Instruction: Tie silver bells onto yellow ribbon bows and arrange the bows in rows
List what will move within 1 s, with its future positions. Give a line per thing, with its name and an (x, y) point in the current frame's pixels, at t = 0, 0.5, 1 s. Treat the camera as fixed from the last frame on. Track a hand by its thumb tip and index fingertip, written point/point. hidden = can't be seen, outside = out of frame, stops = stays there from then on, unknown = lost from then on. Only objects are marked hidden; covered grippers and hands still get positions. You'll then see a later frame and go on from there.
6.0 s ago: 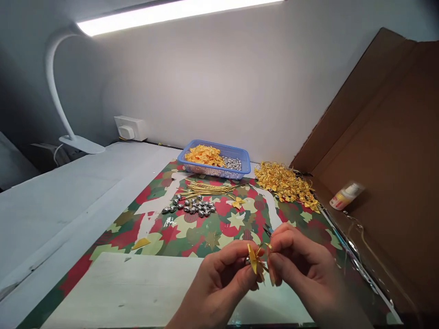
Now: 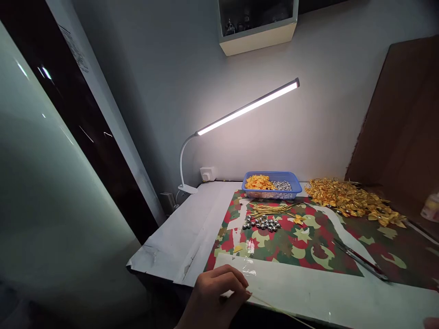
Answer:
sewing needle with thread: (281, 312) (312, 315) (374, 322)

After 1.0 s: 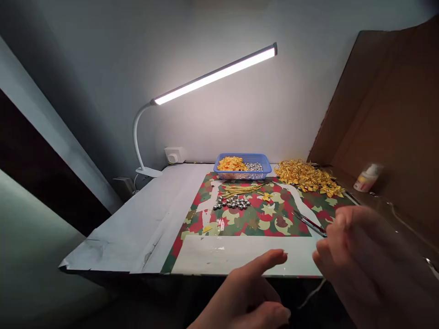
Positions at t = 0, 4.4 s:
sewing needle with thread: (320, 285) (310, 260)
left hand: (291, 327)/(283, 260) (244, 272)/(226, 273)
right hand: (346, 222)/(339, 234) (327, 223)/(322, 220)

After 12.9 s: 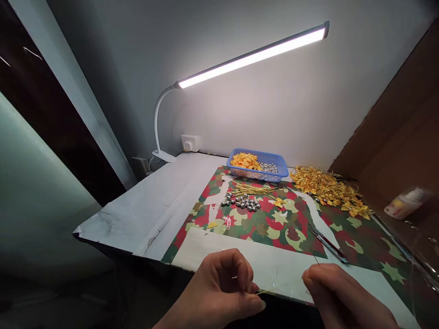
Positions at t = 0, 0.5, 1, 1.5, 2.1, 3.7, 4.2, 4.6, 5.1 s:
sewing needle with thread: (316, 261) (310, 267) (304, 272) (300, 263) (290, 258) (290, 252) (318, 270) (314, 270) (309, 266)
left hand: (266, 305)/(240, 293) (247, 264)/(258, 277) (247, 261)/(257, 263) (265, 269)/(261, 280) (274, 276)/(277, 293) (269, 280)/(267, 289) unknown

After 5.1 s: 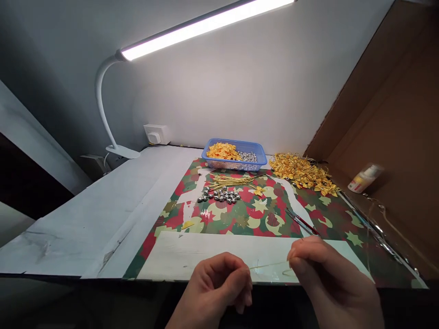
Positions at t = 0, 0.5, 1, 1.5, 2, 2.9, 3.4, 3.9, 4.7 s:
sewing needle with thread: (287, 261) (266, 252) (262, 251) (268, 253) (285, 254) (380, 278) hidden hidden (259, 248)
plain yellow ribbon bow: (258, 191) (258, 191) (258, 191) (258, 191) (258, 191) (258, 191) (256, 186) (310, 236) (255, 268)
left hand: (252, 265)/(248, 286) (243, 270)/(240, 283) (254, 293)/(252, 311) (243, 280)/(221, 284) (242, 286)/(226, 289) (268, 268)/(262, 259) (261, 185)/(257, 180) (307, 230)/(302, 233) (250, 265)/(250, 265)
right hand: (291, 254)/(293, 273) (265, 274)/(261, 288) (260, 274)/(260, 294) (265, 274)/(265, 293) (285, 261)/(283, 271) unknown

